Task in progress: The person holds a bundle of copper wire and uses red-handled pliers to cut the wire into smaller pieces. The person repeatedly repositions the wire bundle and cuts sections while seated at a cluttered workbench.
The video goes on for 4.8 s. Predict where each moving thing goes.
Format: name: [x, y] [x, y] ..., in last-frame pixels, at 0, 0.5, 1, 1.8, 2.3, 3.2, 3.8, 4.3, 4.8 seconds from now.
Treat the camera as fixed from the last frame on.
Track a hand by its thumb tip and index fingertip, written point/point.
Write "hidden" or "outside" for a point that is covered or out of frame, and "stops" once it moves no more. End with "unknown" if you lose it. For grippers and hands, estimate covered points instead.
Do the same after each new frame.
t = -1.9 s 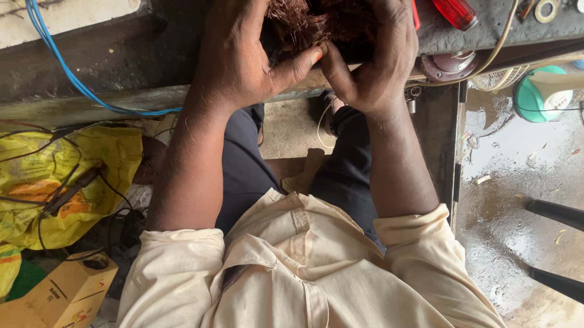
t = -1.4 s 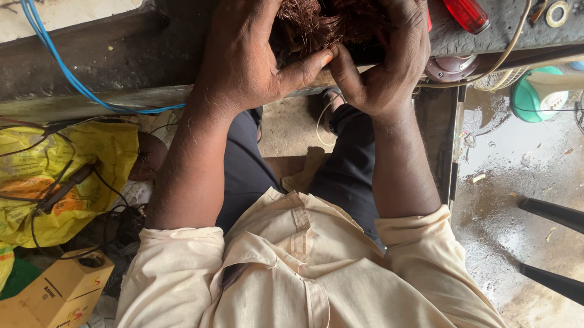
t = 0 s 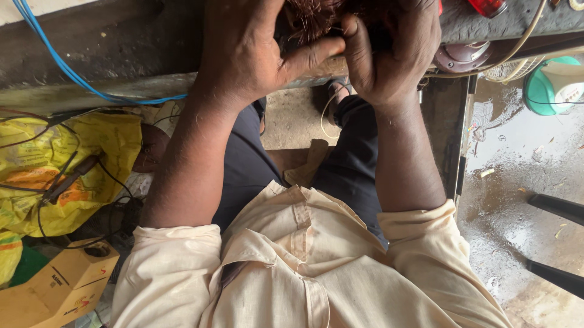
copper wire bundle: [324, 12] [321, 25] [327, 5] outside outside outside outside outside outside
right hand: [344, 18]/outside [348, 16]/[382, 6] [352, 14]/outside [344, 27]/outside [323, 45]/outside [360, 4]/outside [348, 29]/outside [353, 18]/outside [349, 32]/outside

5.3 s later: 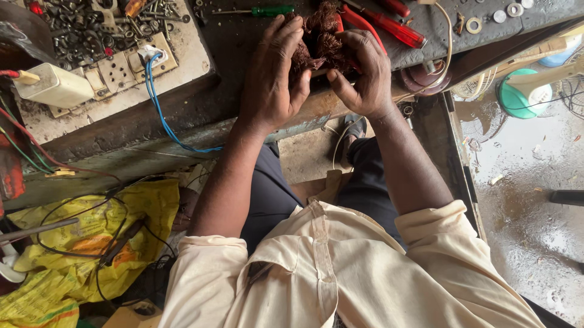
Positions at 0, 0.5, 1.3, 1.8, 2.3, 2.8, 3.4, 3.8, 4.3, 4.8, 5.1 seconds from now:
copper wire bundle: [318, 43] [324, 43] [319, 48] [315, 52] [314, 48] [316, 48] [316, 49] [315, 58] [320, 74] [324, 60] [324, 57]
red-handled cutting pliers: [353, 21] [353, 21] [360, 42] [341, 127] [328, 108] [333, 103] [331, 101] [333, 114] [331, 123] [340, 109] [332, 111]
left hand: [307, 69]/[297, 29] [309, 70]/[302, 28] [308, 71]/[299, 29] [306, 70]/[296, 27] [305, 72]/[297, 31] [306, 73]/[297, 31] [305, 73]/[295, 28] [310, 80]/[299, 37] [323, 120]/[313, 56] [323, 92]/[303, 48] [320, 85]/[303, 52]
right hand: [329, 73]/[341, 34] [366, 64]/[394, 31] [358, 66]/[381, 26] [339, 147]/[335, 129] [330, 129]/[324, 120] [331, 126]/[328, 115] [324, 118]/[328, 100] [326, 129]/[321, 118] [326, 138]/[321, 126] [332, 120]/[327, 111] [325, 120]/[320, 111]

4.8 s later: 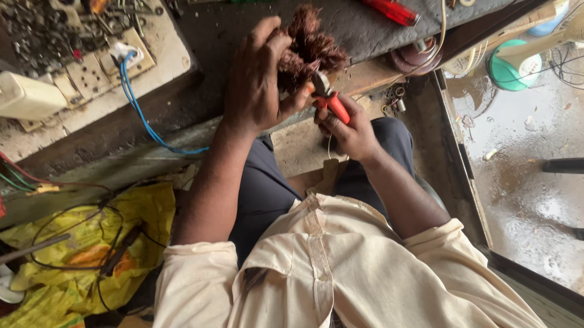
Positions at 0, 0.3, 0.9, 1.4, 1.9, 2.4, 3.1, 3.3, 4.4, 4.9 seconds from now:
copper wire bundle: [308, 50] [307, 47] [307, 38] [309, 44] [305, 45] [304, 47] [303, 47] [306, 46] [309, 39] [308, 41]
red-handled cutting pliers: [330, 99] [323, 101] [323, 95] [332, 113] [325, 104] [329, 100] [324, 98] [319, 100] [330, 99] [330, 99]
left hand: [310, 85]/[284, 38] [305, 78]/[284, 43] [304, 72]/[285, 34] [303, 77]/[287, 36] [303, 76]/[284, 36] [303, 77]/[283, 36] [299, 74]/[277, 36] [300, 76]/[282, 33] [298, 67]/[285, 25] [297, 64]/[290, 28]
right hand: [322, 113]/[316, 103] [315, 113]/[309, 103] [311, 105]/[304, 95] [323, 127]/[318, 111] [320, 122]/[320, 113] [324, 119]/[327, 102] [316, 112]/[311, 102] [310, 115]/[308, 103] [327, 121]/[324, 109] [328, 121]/[328, 117]

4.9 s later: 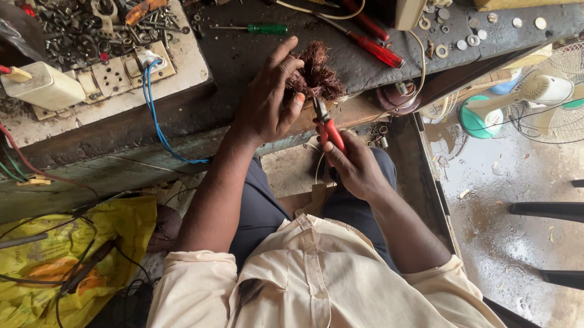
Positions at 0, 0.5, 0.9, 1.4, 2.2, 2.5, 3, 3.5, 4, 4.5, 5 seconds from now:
copper wire bundle: [313, 75] [312, 75] [312, 74] [314, 73] [312, 75] [310, 75] [312, 79] [316, 90] [330, 133] [315, 77] [305, 72]
red-handled cutting pliers: [327, 127] [328, 128] [324, 125] [321, 124] [321, 129] [324, 126] [328, 127] [323, 135] [338, 174] [317, 118] [318, 120]
left hand: [301, 93]/[297, 62] [303, 94]/[298, 62] [302, 94]/[295, 64] [303, 92]/[295, 61] [305, 97]/[294, 62] [305, 98]/[294, 62] [309, 105]/[296, 68] [310, 116]/[300, 74] [337, 164]/[299, 102] [301, 83]/[292, 59] [298, 78]/[286, 61]
right hand: [325, 147]/[323, 143] [328, 140]/[324, 140] [317, 141]/[314, 126] [312, 135]/[311, 122] [315, 144]/[313, 124] [317, 140]/[316, 126] [321, 141]/[317, 128] [313, 149]/[309, 139] [329, 189]/[330, 181] [313, 135]/[310, 122] [308, 137]/[303, 122]

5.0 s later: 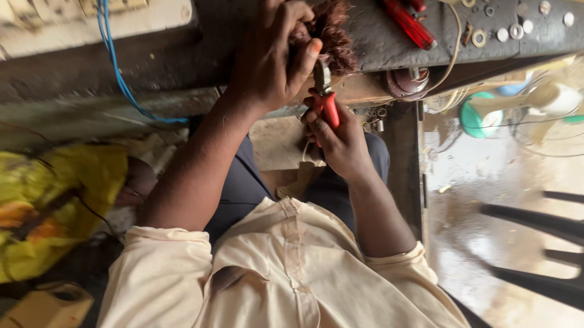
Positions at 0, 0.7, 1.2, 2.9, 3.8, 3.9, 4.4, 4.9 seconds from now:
red-handled cutting pliers: [325, 98] [325, 99] [323, 102] [328, 122] [322, 103] [321, 103] [316, 102] [320, 113]
right hand: [310, 116]/[307, 97] [314, 115]/[314, 94] [316, 113]/[313, 93] [319, 155]/[320, 124] [313, 124]/[314, 99] [312, 122]/[313, 99] [298, 113]/[295, 101] [309, 133]/[309, 109]

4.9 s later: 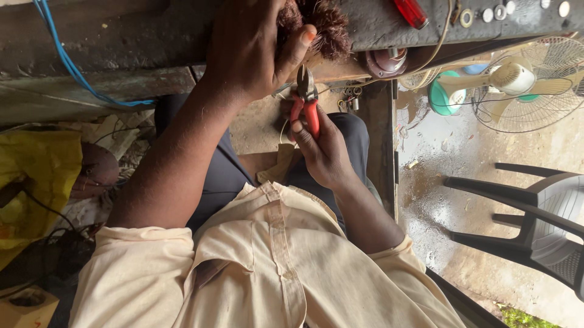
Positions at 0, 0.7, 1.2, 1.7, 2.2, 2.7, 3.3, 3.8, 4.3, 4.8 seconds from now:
copper wire bundle: [317, 23] [308, 21] [310, 22] [310, 31] [300, 23] [303, 7] [300, 13] [295, 14] [307, 3] [309, 8]
red-handled cutting pliers: [306, 103] [307, 88] [303, 87] [299, 87] [297, 76] [307, 75] [301, 74] [296, 110] [298, 85] [297, 100]
left hand: [307, 35]/outside [302, 35]/outside [304, 31]/outside [293, 23]/outside [285, 9]/outside [299, 10]/outside [289, 9]/outside [286, 30]/outside [288, 2]/outside [288, 12]/outside
right hand: [295, 125]/[293, 97] [295, 107]/[297, 80] [286, 98]/[285, 80] [283, 92]/[287, 78] [284, 93]/[283, 76] [286, 85]/[287, 78] [282, 85]/[283, 75] [287, 106]/[284, 82] [289, 95]/[290, 75] [292, 110]/[286, 87]

